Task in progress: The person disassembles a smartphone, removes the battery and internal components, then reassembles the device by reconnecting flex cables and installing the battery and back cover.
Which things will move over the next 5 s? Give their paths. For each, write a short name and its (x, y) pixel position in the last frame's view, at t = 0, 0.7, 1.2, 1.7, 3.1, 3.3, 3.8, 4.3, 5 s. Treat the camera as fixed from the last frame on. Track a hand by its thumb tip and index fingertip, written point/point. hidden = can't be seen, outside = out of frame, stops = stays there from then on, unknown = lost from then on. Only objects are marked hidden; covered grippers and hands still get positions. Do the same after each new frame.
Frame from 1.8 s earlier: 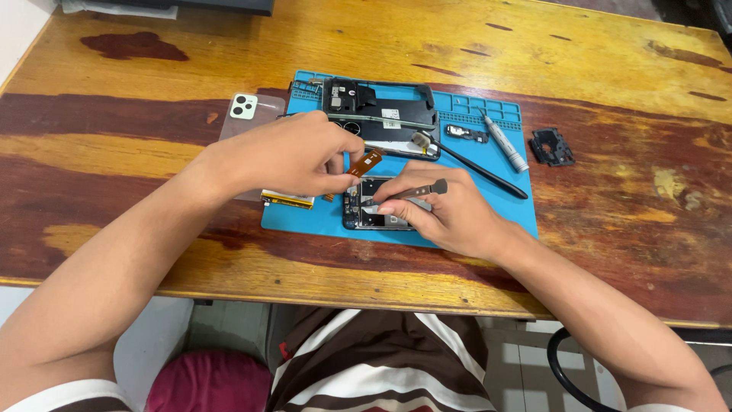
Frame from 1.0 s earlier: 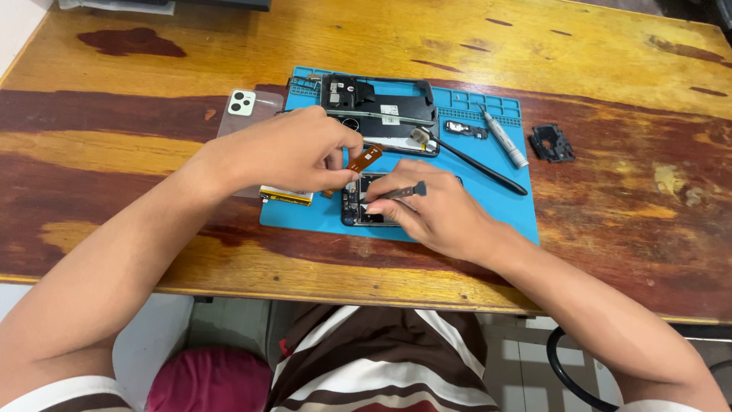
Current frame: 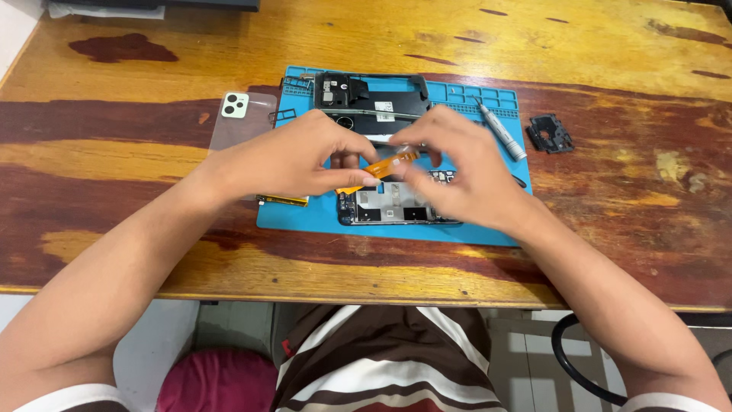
orange flex ribbon cable: (381, 168) (394, 188) (371, 200) stops
flat metal pry tool: (405, 158) (410, 188) (417, 176) (421, 164) (408, 178) (408, 179) (404, 182) (390, 202) (403, 183)
left hand: (372, 185)/(379, 171) (361, 201)/(367, 189) (357, 183)/(371, 174) (346, 226)/(357, 180) (348, 231)/(366, 189) stops
right hand: (402, 170)/(397, 144) (417, 201)/(404, 180) (422, 184)/(416, 154) (401, 172)/(401, 173) (389, 190)/(389, 185) (389, 190)/(389, 183) (381, 197)/(383, 188) (369, 214)/(369, 202) (375, 200)/(377, 195)

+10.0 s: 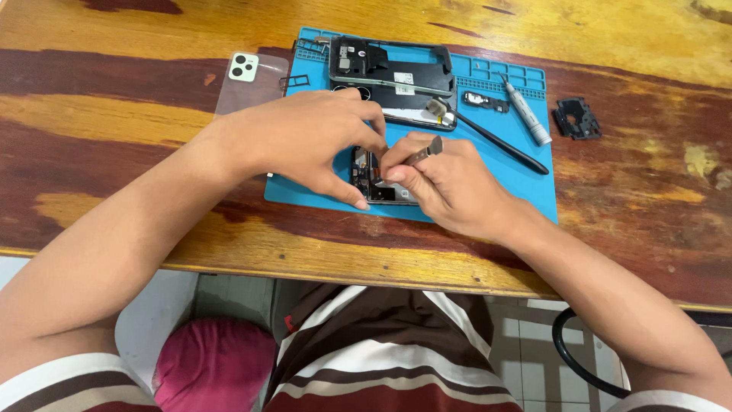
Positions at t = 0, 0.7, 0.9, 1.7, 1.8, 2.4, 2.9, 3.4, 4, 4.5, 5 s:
flat metal pry tool: (411, 160) (416, 159) (416, 157) (386, 248) (383, 249) (385, 250) (394, 240) (442, 194) (421, 184) (415, 191) (412, 200)
left hand: (359, 208)/(376, 164) (358, 210)/(373, 167) (359, 210)/(375, 168) (357, 207)/(375, 168) (354, 207)/(374, 167) (353, 209)/(373, 166) (354, 207)/(376, 165) (356, 213)/(377, 147) (357, 217)/(372, 172) (355, 220)/(369, 187) (353, 214)/(371, 176)
right hand: (388, 174)/(391, 176) (391, 172)/(391, 177) (392, 170)/(392, 177) (371, 257)/(373, 222) (373, 257)/(371, 222) (370, 251)/(372, 220) (373, 232)/(381, 202) (443, 177)/(437, 163) (426, 198)/(413, 176) (426, 200)/(402, 179) (418, 205)/(395, 175)

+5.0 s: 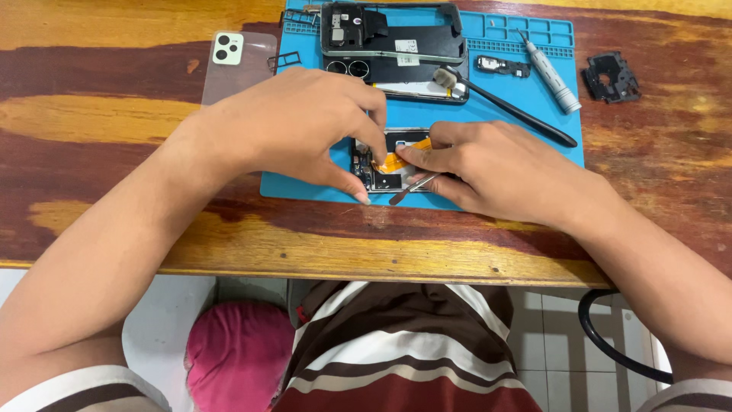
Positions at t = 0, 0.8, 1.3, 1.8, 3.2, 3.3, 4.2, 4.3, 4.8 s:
orange flex ribbon cable: (405, 154) (406, 155) (396, 158) hidden hidden hidden (435, 138) (439, 141) hidden
flat metal pry tool: (421, 183) (422, 184) (407, 173) (451, 132) (445, 129) (445, 129) (436, 129) (441, 124) (433, 141)
left hand: (356, 203)/(374, 159) (365, 171)/(366, 158) (367, 163)/(372, 144) (371, 135)/(374, 124) (369, 136)/(369, 123) stops
right hand: (428, 188)/(402, 156) (435, 190)/(405, 153) (422, 176)/(405, 161) (422, 138)/(417, 132) (418, 141)/(416, 132) (418, 139)/(416, 131) (398, 147)/(394, 138) (401, 142)/(397, 137) (397, 156)/(392, 147)

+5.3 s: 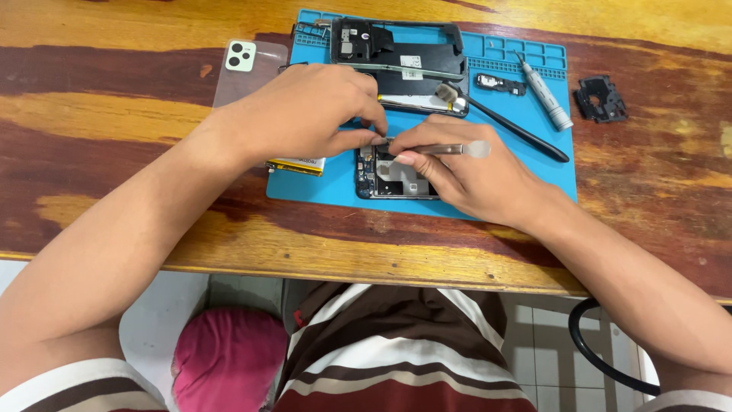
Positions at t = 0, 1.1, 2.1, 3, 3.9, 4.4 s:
right hand: (402, 159)/(396, 149) (402, 162)/(396, 155) (406, 164)/(405, 164) (404, 169)/(401, 167) (407, 170)/(411, 173) (411, 162)/(407, 166)

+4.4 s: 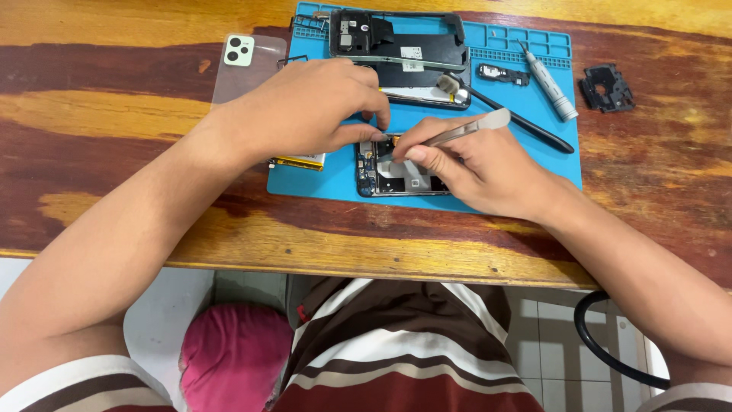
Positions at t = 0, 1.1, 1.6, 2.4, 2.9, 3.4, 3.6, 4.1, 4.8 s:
flat metal pry tool: (448, 136) (441, 144) (442, 143) (435, 151) (420, 157) (426, 154) (428, 153) (390, 175) (389, 170)
right hand: (412, 155)/(408, 159) (408, 163)/(404, 162) (410, 163)/(405, 163) (400, 168)/(396, 165) (392, 173)/(388, 161) (398, 174)/(395, 164) (400, 174)/(396, 163) (397, 184)/(388, 166) (395, 180)/(391, 164)

